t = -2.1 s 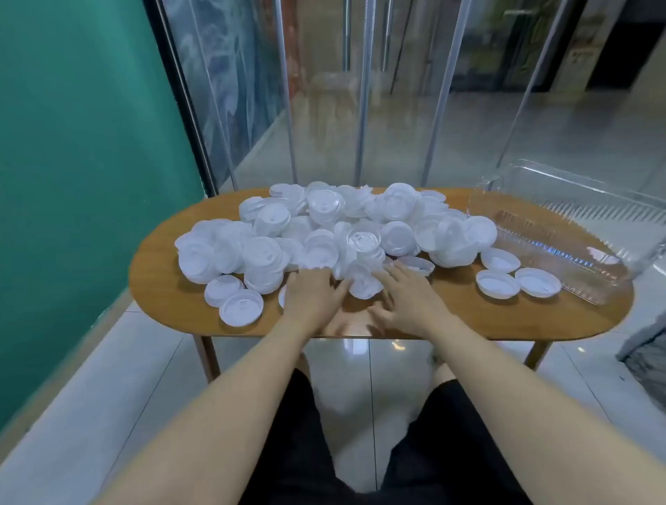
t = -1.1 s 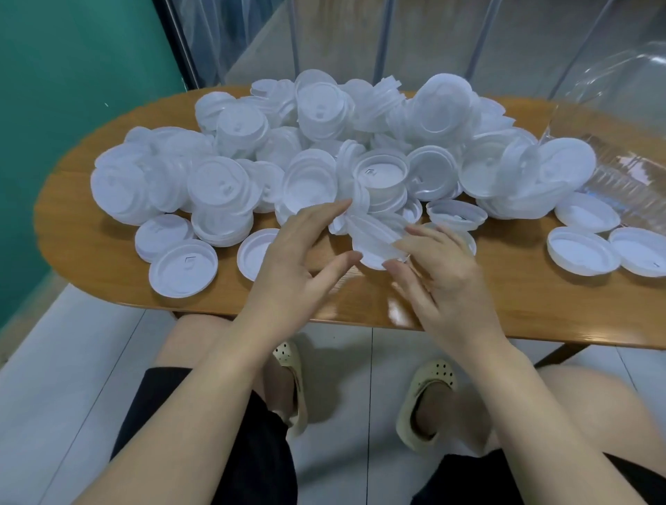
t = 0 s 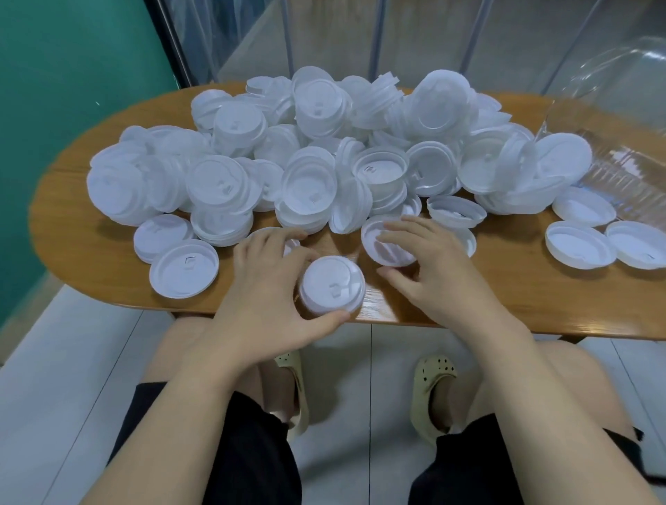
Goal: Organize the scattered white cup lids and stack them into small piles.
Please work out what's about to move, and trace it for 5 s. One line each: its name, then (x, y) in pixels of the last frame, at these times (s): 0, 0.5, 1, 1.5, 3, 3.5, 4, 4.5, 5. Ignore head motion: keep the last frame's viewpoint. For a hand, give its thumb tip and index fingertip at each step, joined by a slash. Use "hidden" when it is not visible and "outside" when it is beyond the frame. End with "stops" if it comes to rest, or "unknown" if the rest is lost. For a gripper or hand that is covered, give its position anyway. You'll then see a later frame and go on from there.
white cup lid: (332, 285) (340, 271) (339, 279) hidden hidden hidden hidden hidden hidden
white cup lid: (387, 241) (392, 238) (361, 259) (356, 265) (378, 275) (370, 276) (367, 279) hidden hidden
white cup lid: (457, 241) (457, 241) (457, 241) (457, 241) (437, 250) (431, 267) (390, 268) (375, 272) (374, 272)
left hand: (346, 315)/(322, 265) (360, 299)/(338, 245) (358, 300)/(342, 253) (363, 299)/(337, 234) (390, 307)/(373, 255) (387, 316)/(370, 250) (390, 319)/(374, 237) (380, 313)/(360, 236) (375, 311)/(373, 257)
right hand: (380, 271)/(379, 242) (394, 232)/(390, 231) (379, 233)/(373, 239) (367, 244)/(374, 250) (461, 232)/(452, 219) (418, 291)/(431, 241) (379, 298)/(399, 238) (370, 309)/(383, 247) (370, 294)/(372, 255)

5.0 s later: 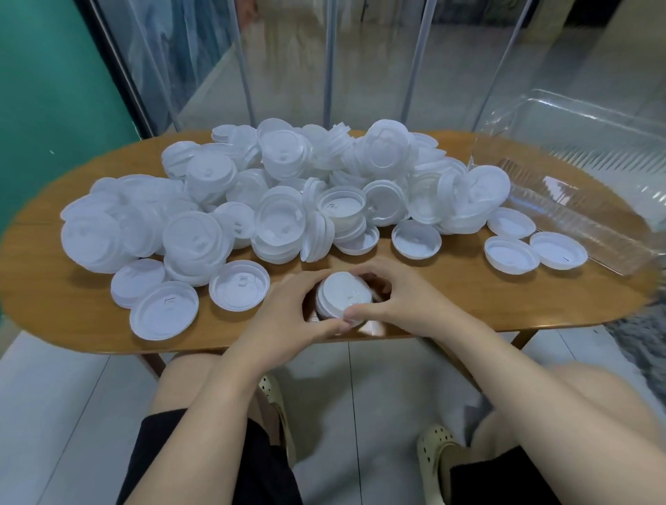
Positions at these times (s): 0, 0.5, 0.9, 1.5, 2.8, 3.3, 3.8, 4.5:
white cup lid: (416, 239) (414, 239) (399, 254) (392, 266) (349, 287) stops
white cup lid: (358, 239) (358, 239) (358, 239) (358, 239) (358, 239) (355, 241) (384, 246) (396, 261)
left hand: (349, 329)/(343, 280) (347, 320)/(339, 270) (352, 319)/(342, 273) (354, 318)/(338, 268) (356, 322)/(339, 266) (354, 323)/(344, 273) stops
right hand: (343, 314)/(342, 279) (411, 267)/(413, 247) (417, 250)/(412, 256) (390, 276)/(411, 246) (344, 314)/(348, 265) (374, 263)/(364, 246) (394, 251)/(393, 243) (391, 272)/(408, 243)

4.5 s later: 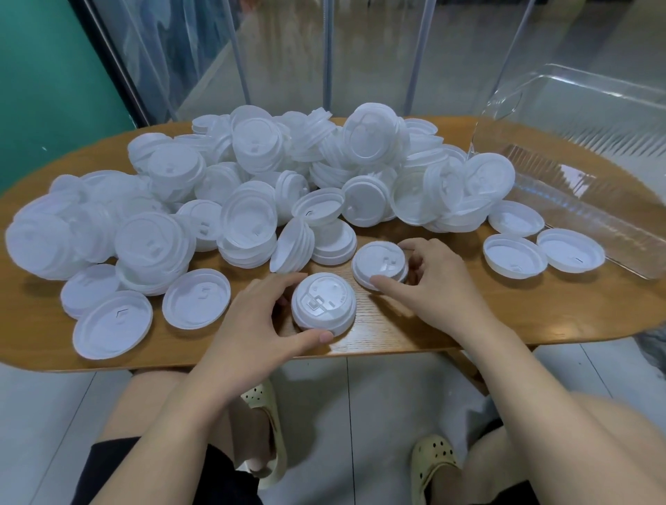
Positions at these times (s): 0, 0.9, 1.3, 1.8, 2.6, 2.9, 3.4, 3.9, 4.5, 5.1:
white cup lid: (380, 264) (332, 287) (322, 297) (321, 298) (322, 301) (326, 302) (326, 302) hidden hidden hidden
white cup lid: (318, 206) (318, 206) (318, 206) (318, 206) (345, 225) (366, 257) (365, 256) (325, 299) (312, 305) (302, 307)
white cup lid: (293, 247) (293, 247) (293, 247) (293, 247) (293, 247) (293, 247) (293, 247) (293, 247) (293, 247) (313, 242)
left hand: (332, 338)/(318, 282) (327, 339)/(313, 278) (326, 340)/(313, 278) (327, 336)/(315, 275) (335, 337)/(317, 279) (335, 338)/(317, 279) (333, 340)/(316, 283) (335, 343)/(313, 279) (324, 341)/(305, 283) (314, 341)/(297, 285)
right hand: (373, 278)/(395, 244) (334, 320)/(337, 259) (324, 330)/(325, 268) (335, 269)/(338, 250) (360, 227)/(363, 220) (385, 240)/(385, 227) (362, 275)/(371, 231) (330, 323)/(328, 280) (324, 272)/(324, 253) (339, 237)/(337, 238)

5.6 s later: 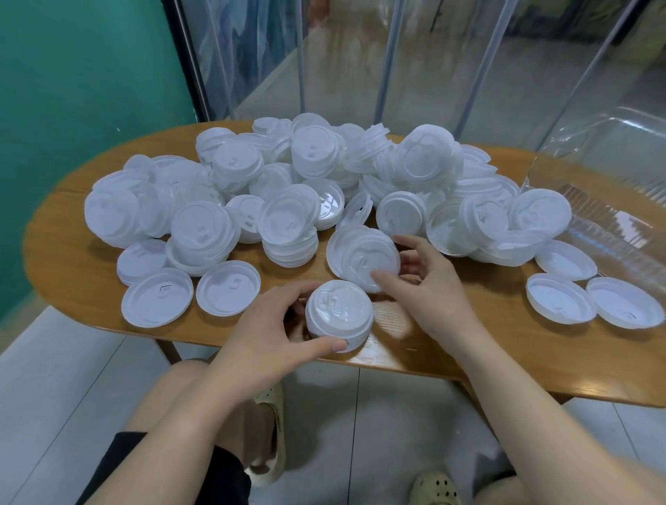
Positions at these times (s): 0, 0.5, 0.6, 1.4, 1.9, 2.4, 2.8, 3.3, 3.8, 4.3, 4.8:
white cup lid: (369, 260) (374, 260) (380, 257) (343, 305) (341, 306) (345, 308) (340, 304) (339, 302) hidden hidden hidden
white cup lid: (347, 250) (347, 250) (347, 250) (347, 250) (347, 250) (347, 250) (352, 253) (357, 268) (346, 287) (340, 294) (338, 298)
left hand: (343, 347)/(335, 288) (344, 345)/(335, 288) (345, 346)/(336, 289) (345, 348)/(334, 287) (347, 347)/(337, 281) (345, 340)/(340, 283) (340, 343)/(331, 285) (342, 341)/(331, 284) (342, 338)/(330, 281) (342, 338)/(331, 282) (346, 335)/(335, 274)
right hand: (373, 270)/(390, 236) (365, 290)/(387, 233) (370, 285)/(391, 233) (344, 334)/(343, 285) (339, 332)/(342, 281) (357, 296)/(361, 259) (364, 250)/(375, 242) (380, 281)/(383, 266) (364, 309)/(353, 281) (349, 313)/(352, 264) (344, 317)/(348, 273)

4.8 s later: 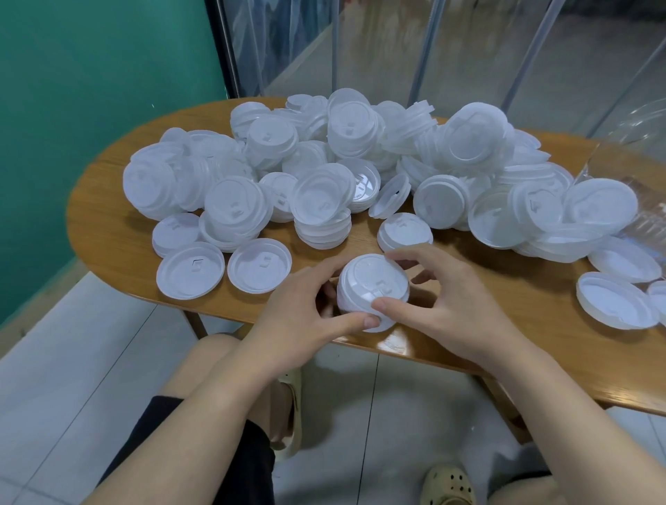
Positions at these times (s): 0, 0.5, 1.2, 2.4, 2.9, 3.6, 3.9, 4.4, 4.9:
small stack of white cup lids: (405, 234) (406, 234) (408, 241) (384, 278) (390, 277) (400, 277) (396, 278) hidden hidden
white cup lid: (440, 201) (440, 201) (440, 201) (440, 201) (440, 228) (463, 226) (442, 241) (406, 272) (393, 276)
white cup lid: hidden hidden hidden hidden hidden (429, 267) (449, 292) hidden hidden
right hand: (379, 303)/(383, 258) (387, 251)/(422, 224) (400, 270)/(414, 233) (431, 246)/(440, 233) (436, 253)/(441, 254) (455, 225)/(456, 236) (450, 230)/(443, 216) (403, 255)/(398, 259) (394, 263)/(396, 267)

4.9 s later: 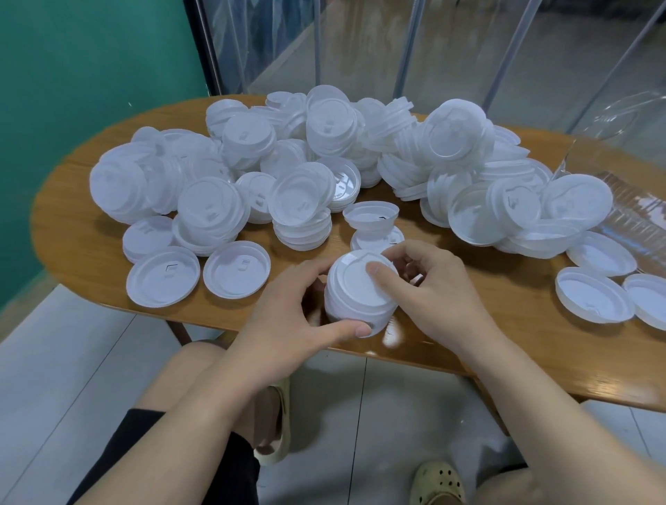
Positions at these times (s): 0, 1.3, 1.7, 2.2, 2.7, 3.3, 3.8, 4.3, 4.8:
white cup lid: (364, 280) (381, 282) (367, 287) hidden hidden hidden hidden hidden hidden
white cup lid: hidden (437, 234) (396, 260) (377, 270) (365, 278) stops
white cup lid: (370, 216) (370, 216) (370, 216) (370, 216) (370, 216) (370, 216) (369, 214) (393, 203) (398, 216)
left hand: (369, 330)/(358, 262) (381, 325)/(360, 258) (378, 323)/(361, 259) (375, 325)/(361, 258) (379, 327)/(361, 262) (374, 324)/(365, 258) stops
right hand: (373, 263)/(376, 268) (442, 248)/(441, 221) (417, 251)/(396, 244) (393, 260)/(385, 253) (380, 266)/(384, 263) (414, 232)/(412, 234) (386, 233)/(378, 218) (413, 202)/(410, 197) (433, 203)/(413, 209)

